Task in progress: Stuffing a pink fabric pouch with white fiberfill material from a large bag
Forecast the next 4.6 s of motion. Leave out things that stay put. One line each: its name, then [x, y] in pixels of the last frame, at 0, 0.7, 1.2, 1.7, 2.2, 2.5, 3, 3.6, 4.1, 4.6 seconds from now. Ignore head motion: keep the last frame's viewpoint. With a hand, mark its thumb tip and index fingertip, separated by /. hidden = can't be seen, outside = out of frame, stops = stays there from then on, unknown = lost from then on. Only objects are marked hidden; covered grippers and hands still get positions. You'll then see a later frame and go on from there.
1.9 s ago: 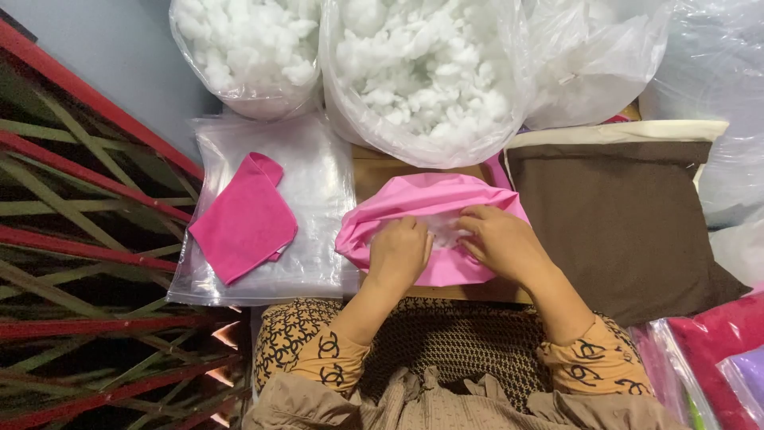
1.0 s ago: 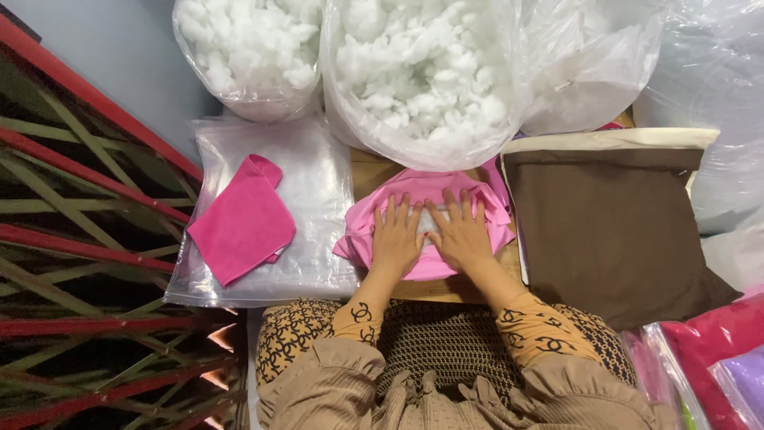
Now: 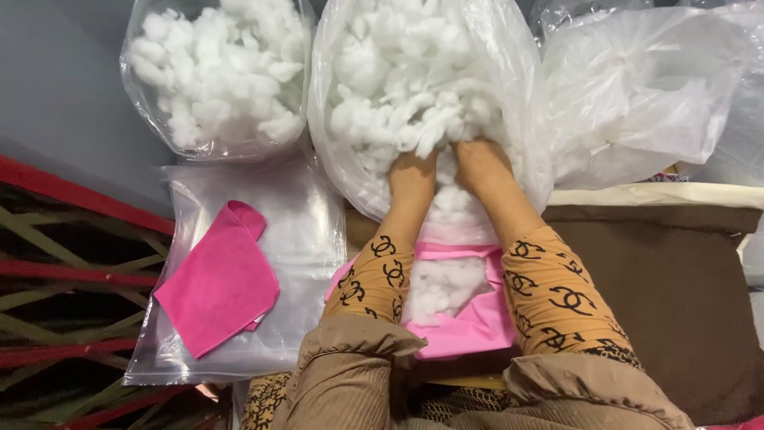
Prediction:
handful of white fiberfill: [446, 146] [464, 131] [442, 240] [440, 295] [424, 296] [416, 306] [430, 295] [425, 305] [432, 293] [426, 302]
left hand: [434, 156]/[436, 147] [431, 119]/[445, 107] [409, 204]/[415, 188] [416, 288]/[413, 268] [390, 302]/[404, 276] [399, 311]/[407, 276] [407, 303]/[421, 283] [406, 330]/[417, 282] [392, 289]/[395, 263] [403, 300]/[412, 272]
right hand: [457, 174]/[453, 153] [497, 124]/[484, 101] [448, 257]/[459, 222] [470, 291]/[462, 277] [454, 303]/[444, 263] [435, 322]/[425, 283] [441, 310]/[437, 294] [440, 309]/[440, 259] [488, 291]/[482, 261] [449, 309]/[445, 295]

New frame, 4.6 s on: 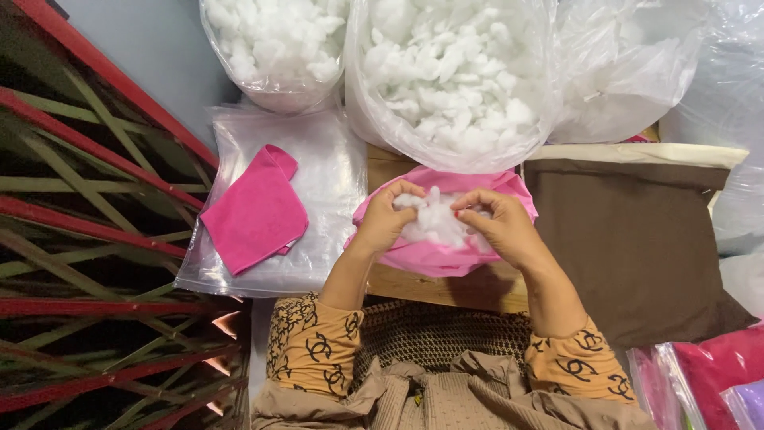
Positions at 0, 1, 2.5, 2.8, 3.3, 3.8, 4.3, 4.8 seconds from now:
handful of white fiberfill: hidden hidden hidden hidden [457, 116] [470, 88] [441, 205] [452, 190]
left hand: [417, 216]/[426, 193] [404, 197]/[400, 185] [445, 231]/[442, 211] [439, 245]/[439, 224] [440, 127]/[452, 96] [456, 114]/[457, 85] [449, 205]/[449, 196] [448, 201]/[449, 177]
right hand: [456, 216]/[453, 207] [456, 213]/[453, 181] [475, 245]/[461, 219] [466, 246]/[451, 213] [457, 149]/[460, 97] [501, 78]/[504, 53] [449, 201]/[446, 188] [456, 204]/[458, 170]

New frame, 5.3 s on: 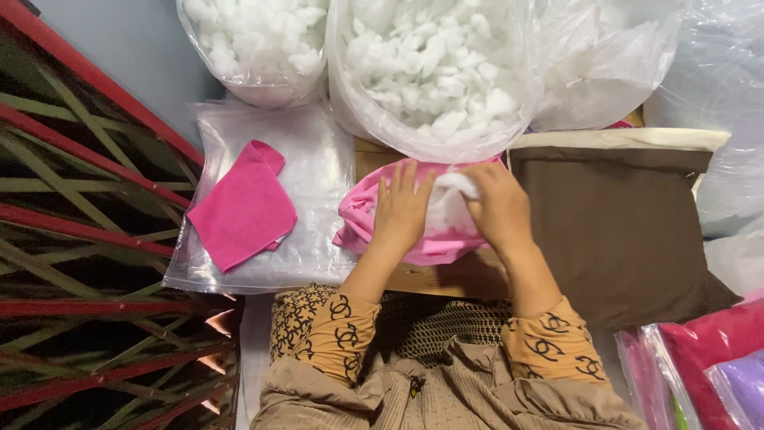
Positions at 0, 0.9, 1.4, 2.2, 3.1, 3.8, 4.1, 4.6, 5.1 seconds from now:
handful of white fiberfill: [454, 193] [447, 203] [434, 204] hidden hidden hidden hidden hidden hidden
handful of white fiberfill: hidden hidden hidden hidden [462, 99] [467, 31] [451, 67] [443, 161] [423, 165]
left hand: [413, 208]/[432, 174] [428, 207]/[433, 186] [428, 224]/[436, 202] [428, 210]/[429, 187] [446, 123]/[454, 89] [442, 46]/[448, 16] [419, 104]/[407, 74] [414, 139]/[446, 136] [426, 160]/[427, 154]
right hand: [466, 193]/[461, 174] [457, 177]/[451, 148] [436, 234]/[427, 217] [471, 219]/[461, 188] [464, 126]/[467, 69] [483, 25]/[490, 10] [484, 30]/[491, 15] [454, 158]/[451, 146] [433, 196]/[429, 186]

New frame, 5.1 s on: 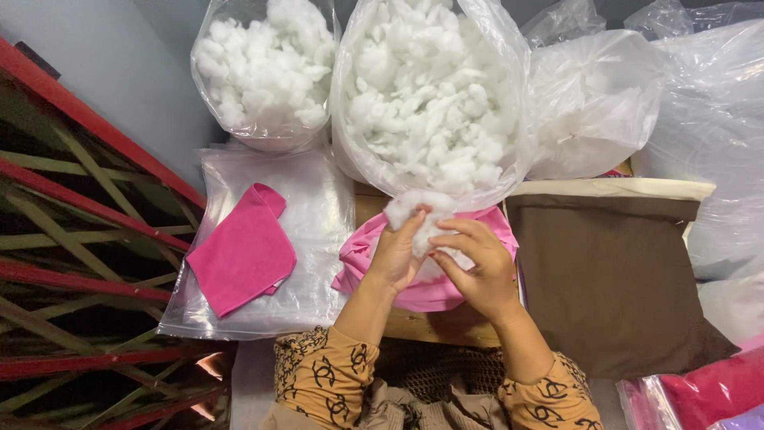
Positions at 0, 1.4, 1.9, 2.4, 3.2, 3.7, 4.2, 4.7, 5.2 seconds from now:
handful of white fiberfill: [424, 219] [439, 232] [441, 242] [444, 241] [447, 240] [438, 242] [447, 239] [470, 244] [453, 247]
left hand: [426, 211]/[427, 206] [406, 234]/[401, 208] [425, 253]/[425, 213] [427, 249]/[427, 220] [427, 247]/[425, 215] [444, 242]/[443, 219] [441, 241]/[444, 240] [448, 252]/[450, 226] [443, 252]/[449, 230]
right hand: [434, 251]/[431, 242] [508, 220]/[500, 212] [496, 240]/[479, 222] [477, 241]/[475, 221] [464, 240]/[468, 227] [446, 250]/[443, 236] [466, 254]/[458, 241] [487, 251]/[487, 204] [461, 244]/[458, 226]

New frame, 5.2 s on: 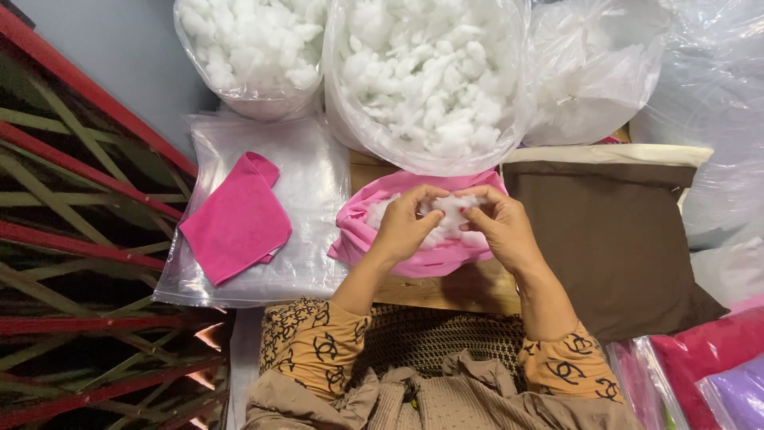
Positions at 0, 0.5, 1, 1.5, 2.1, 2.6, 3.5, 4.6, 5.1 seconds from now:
handful of white fiberfill: [449, 213] [465, 200] [434, 218] [444, 217] [425, 227] hidden hidden hidden hidden
left hand: [439, 218]/[445, 196] [402, 196]/[411, 188] [422, 235]/[422, 232] [433, 220]/[435, 203] [413, 238]/[400, 224] [435, 241]/[431, 223] [422, 227]/[421, 217] [419, 188]/[416, 161] [414, 124]/[417, 112]
right hand: [457, 208]/[454, 190] [504, 195]/[513, 189] [446, 247]/[442, 220] [466, 212]/[459, 204] [449, 230]/[447, 208] [444, 225]/[437, 208] [470, 255]/[454, 245] [443, 196]/[437, 179] [454, 137]/[457, 129]

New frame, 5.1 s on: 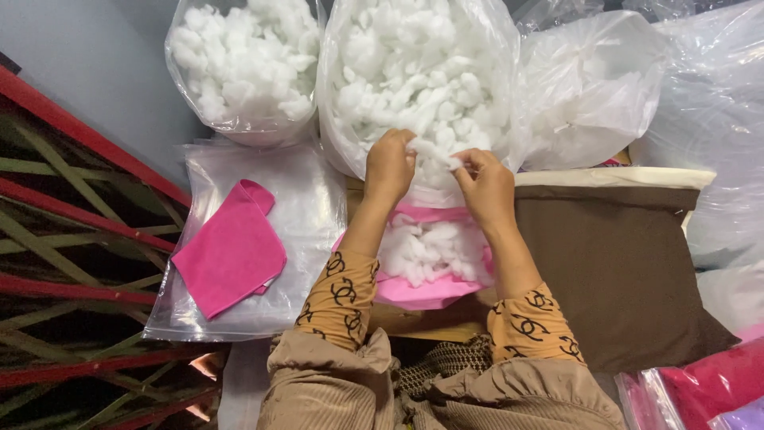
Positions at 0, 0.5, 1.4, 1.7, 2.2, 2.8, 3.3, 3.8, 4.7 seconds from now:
handful of white fiberfill: [433, 158] [421, 216] [420, 222] [412, 240] [414, 248] [406, 238] [420, 247] [438, 234] [427, 249]
left hand: [411, 153]/[414, 141] [421, 215]/[426, 200] [404, 226]/[399, 212] [410, 249]/[407, 227] [421, 259]/[417, 234] [392, 246]/[402, 224] [413, 268]/[406, 202] [417, 234]/[412, 216] [428, 246]/[427, 228]
right hand: [452, 167]/[454, 159] [440, 232]/[430, 220] [499, 205]/[492, 192] [438, 259]/[435, 237] [418, 252]/[412, 239] [429, 264]/[425, 257] [432, 243]/[432, 204] [487, 221]/[481, 201] [440, 250]/[434, 234]

